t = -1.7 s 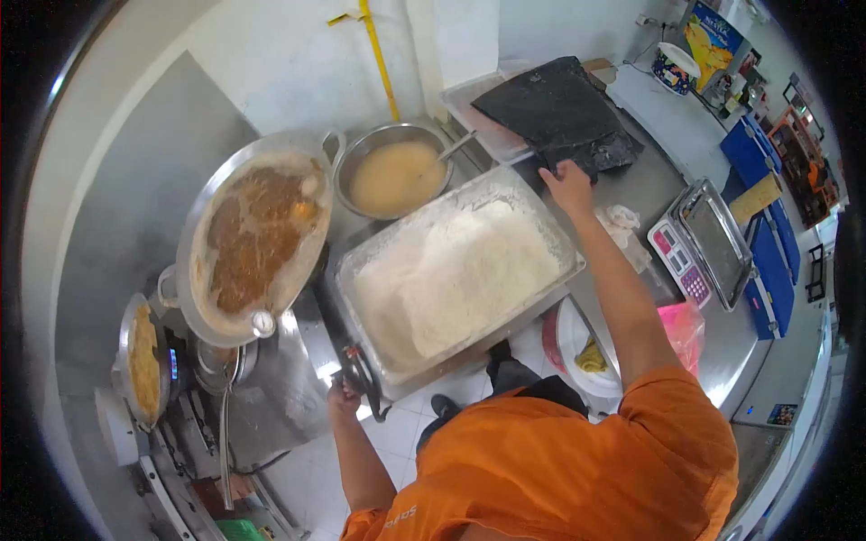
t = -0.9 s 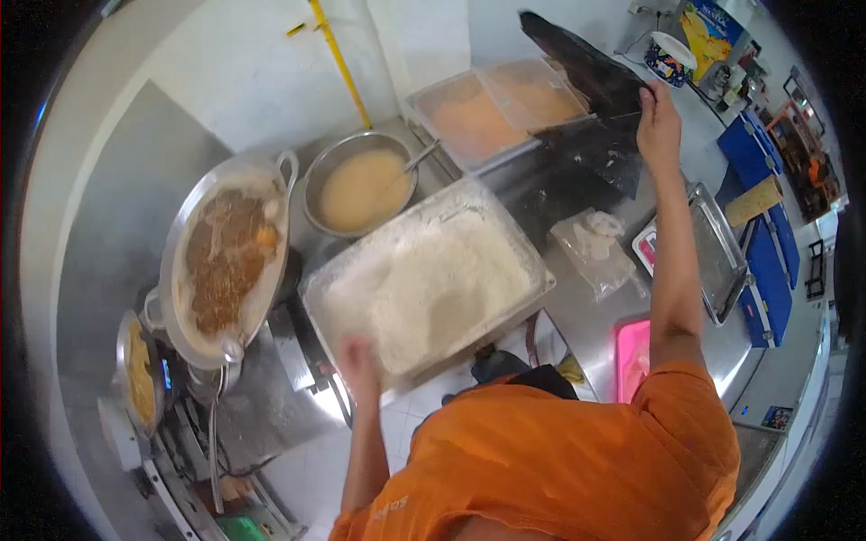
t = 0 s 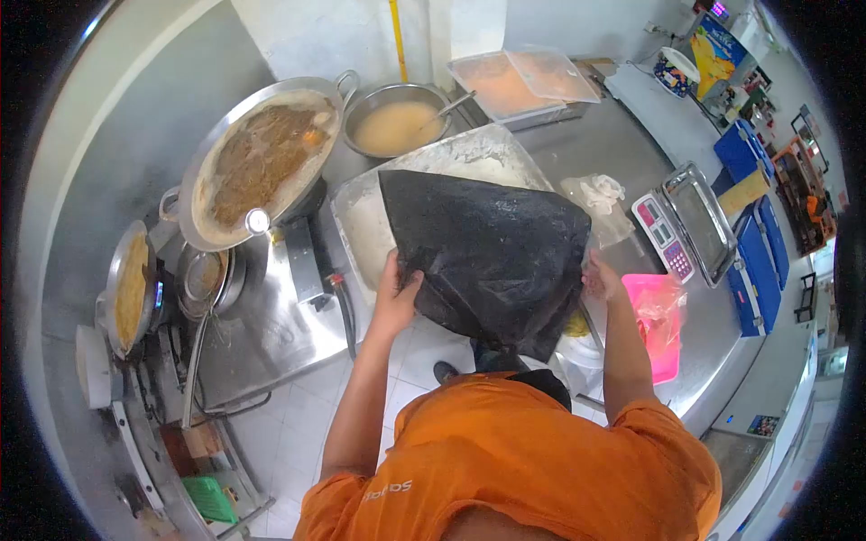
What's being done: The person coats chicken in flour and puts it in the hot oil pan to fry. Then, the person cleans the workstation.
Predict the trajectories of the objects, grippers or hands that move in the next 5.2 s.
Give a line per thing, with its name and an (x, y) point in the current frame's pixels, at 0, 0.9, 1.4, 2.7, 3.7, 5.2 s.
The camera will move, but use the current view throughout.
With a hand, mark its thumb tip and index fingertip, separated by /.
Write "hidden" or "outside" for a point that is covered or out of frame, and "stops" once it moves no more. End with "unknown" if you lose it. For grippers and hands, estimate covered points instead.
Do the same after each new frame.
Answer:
black plastic sheet: (487, 257) (456, 261) (453, 226) (459, 235) (451, 236) (560, 141)
rectangular flour tub: (440, 183) (440, 183) hidden hidden (452, 250) (561, 141)
left hand: (418, 274)/(411, 247) (363, 307)/(348, 297) (340, 229)/(331, 225) (354, 281)/(340, 292) (353, 293)/(356, 300) (477, 126)/(479, 138)
right hand: (589, 252)/(580, 260) (571, 200)/(575, 199) (551, 148)/(557, 141) (586, 100)/(589, 110) (591, 226)/(590, 224) (661, 106)/(668, 121)

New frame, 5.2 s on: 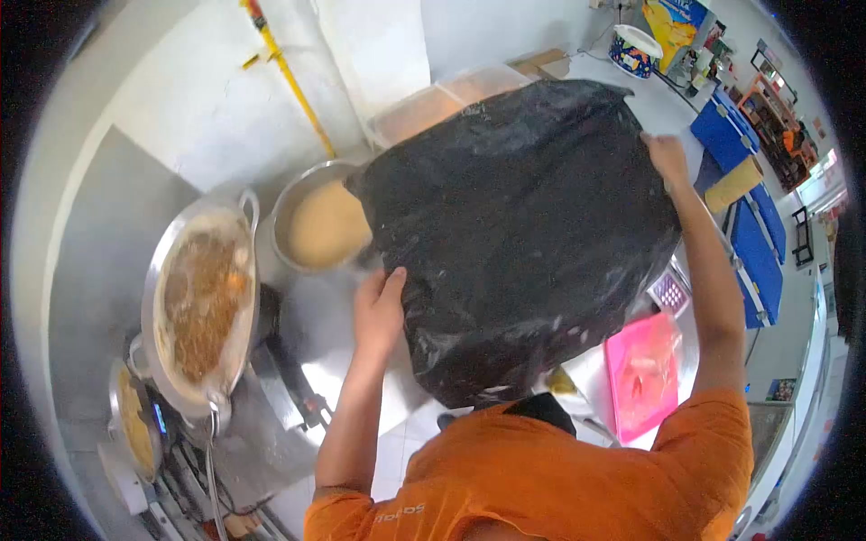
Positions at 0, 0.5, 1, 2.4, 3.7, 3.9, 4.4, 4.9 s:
black plastic sheet: (514, 230) (478, 96) (488, 105) stops
rectangular flour tub: (514, 243) (480, 100) hidden hidden hidden hidden hidden hidden
clear plastic bag with white gloves: (571, 249) (571, 249) (571, 249) (645, 356) (701, 375) (699, 371) (712, 385) (698, 387)
pink plastic tray: (643, 376) (643, 376) (643, 376) (643, 376) (686, 387) (685, 379) (700, 392) (691, 396)
thin clear plastic strip: hidden (583, 246) (583, 246) (603, 296) (591, 370) (591, 371) hidden hidden
left hand: (396, 269)/(405, 277) (418, 101)/(421, 107) (412, 103)/(406, 110) (584, 309)/(577, 296) (560, 396)/(550, 395) (571, 374)/(569, 375) (608, 406)/(600, 404) (554, 405)/(551, 395)
right hand: (640, 134)/(650, 149) (554, 46)/(556, 42) (586, 140)/(595, 132) (653, 379)/(662, 372) (697, 418)/(698, 417) (701, 411)/(708, 413) (674, 420)/(689, 403) (646, 452)/(663, 439)

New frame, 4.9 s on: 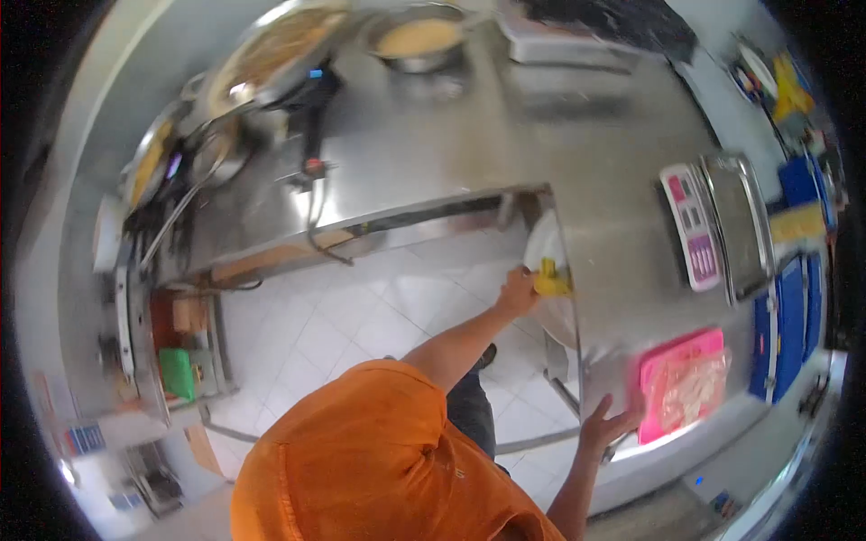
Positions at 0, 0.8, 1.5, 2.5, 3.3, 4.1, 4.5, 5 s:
yellow cleaning cloth: (549, 281) (210, 346) (159, 298) (159, 262) (162, 239) (140, 289) stops
left hand: (538, 290)/(540, 277) (189, 355)/(187, 348) (152, 304)/(154, 299) (128, 361)/(129, 358) (105, 363)/(111, 361) (83, 392)/(81, 395) (83, 404)/(80, 408) (83, 406)/(80, 407)
right hand: (612, 395)/(638, 391) (230, 341)/(228, 332) (160, 294)/(161, 284) (157, 280)/(160, 264) (159, 248)/(164, 236) (134, 288)/(133, 277) stops

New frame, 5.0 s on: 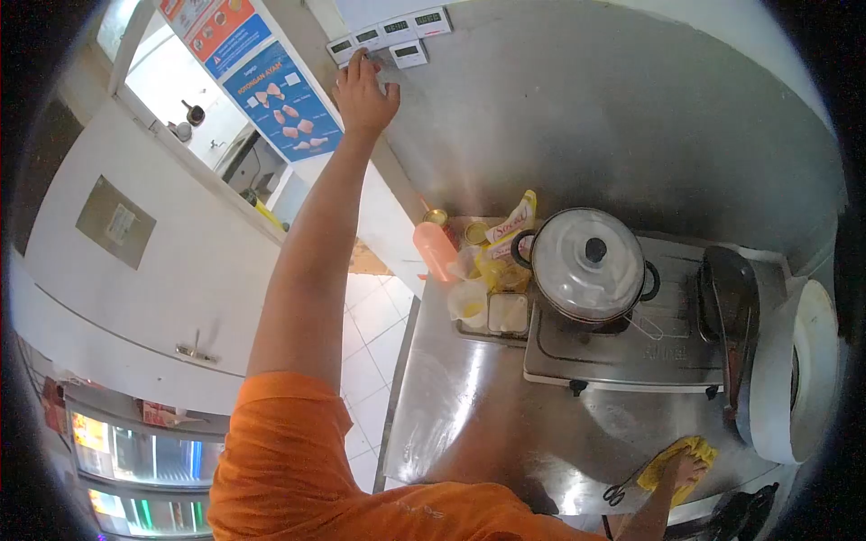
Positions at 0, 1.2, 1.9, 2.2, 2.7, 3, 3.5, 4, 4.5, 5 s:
yellow cleaning cloth: (678, 467) (677, 466) (678, 466) (677, 465) (679, 465) (680, 466) (680, 466) (694, 455) (711, 446) (679, 454)
black-handled scissors: (621, 488) (621, 488) (621, 488) (621, 488) (621, 488) (621, 488) (621, 488) (625, 484) (630, 480) (550, 471)
left hand: (388, 84)/(376, 69) (408, 104)/(408, 86) (373, 108)/(361, 86) (370, 106)/(361, 85) (367, 105)/(359, 86) (369, 112)/(364, 89) (370, 115)/(363, 92) (523, 401)/(524, 394) (621, 509)/(638, 498) (552, 483)/(564, 465)
right hand: (685, 450)/(697, 461) (685, 453)/(701, 455) (687, 452)/(700, 458) (689, 450)/(701, 459) (692, 448)/(704, 459) (690, 448)/(703, 459) (689, 448)/(702, 458) (699, 432)/(716, 439) (721, 427)/(731, 432) (669, 445)/(684, 438)

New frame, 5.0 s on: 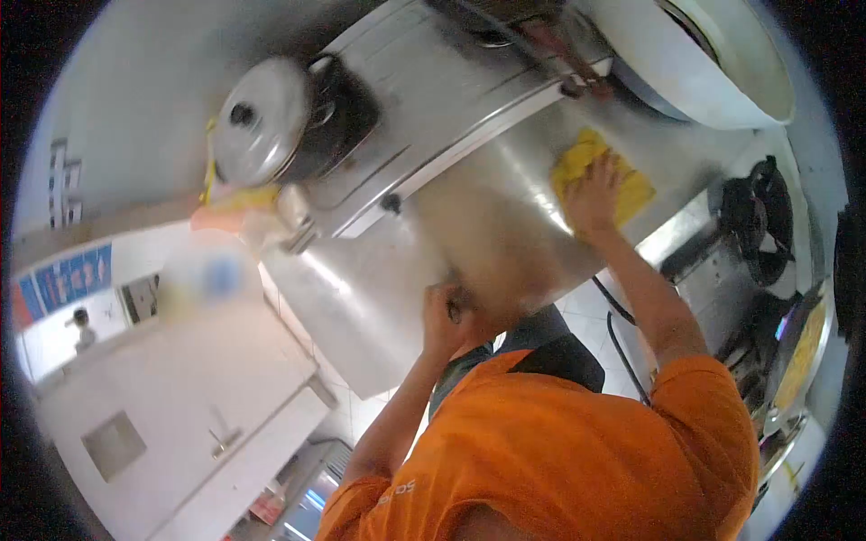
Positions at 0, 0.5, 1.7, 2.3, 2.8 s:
yellow cleaning cloth: (601, 183) (367, 327) (637, 482) (717, 428) (699, 471)
black-handled scissors: (453, 300) (288, 343) (336, 306) (336, 306) hidden
left hand: (461, 313)/(453, 287) (305, 348)/(289, 342) (498, 455)/(497, 449) (585, 447)/(594, 437) (713, 494)/(706, 495)
right hand: (575, 180)/(592, 162) (357, 357)/(345, 341) (648, 486)/(642, 472) (715, 428)/(727, 422) (702, 465)/(701, 474)

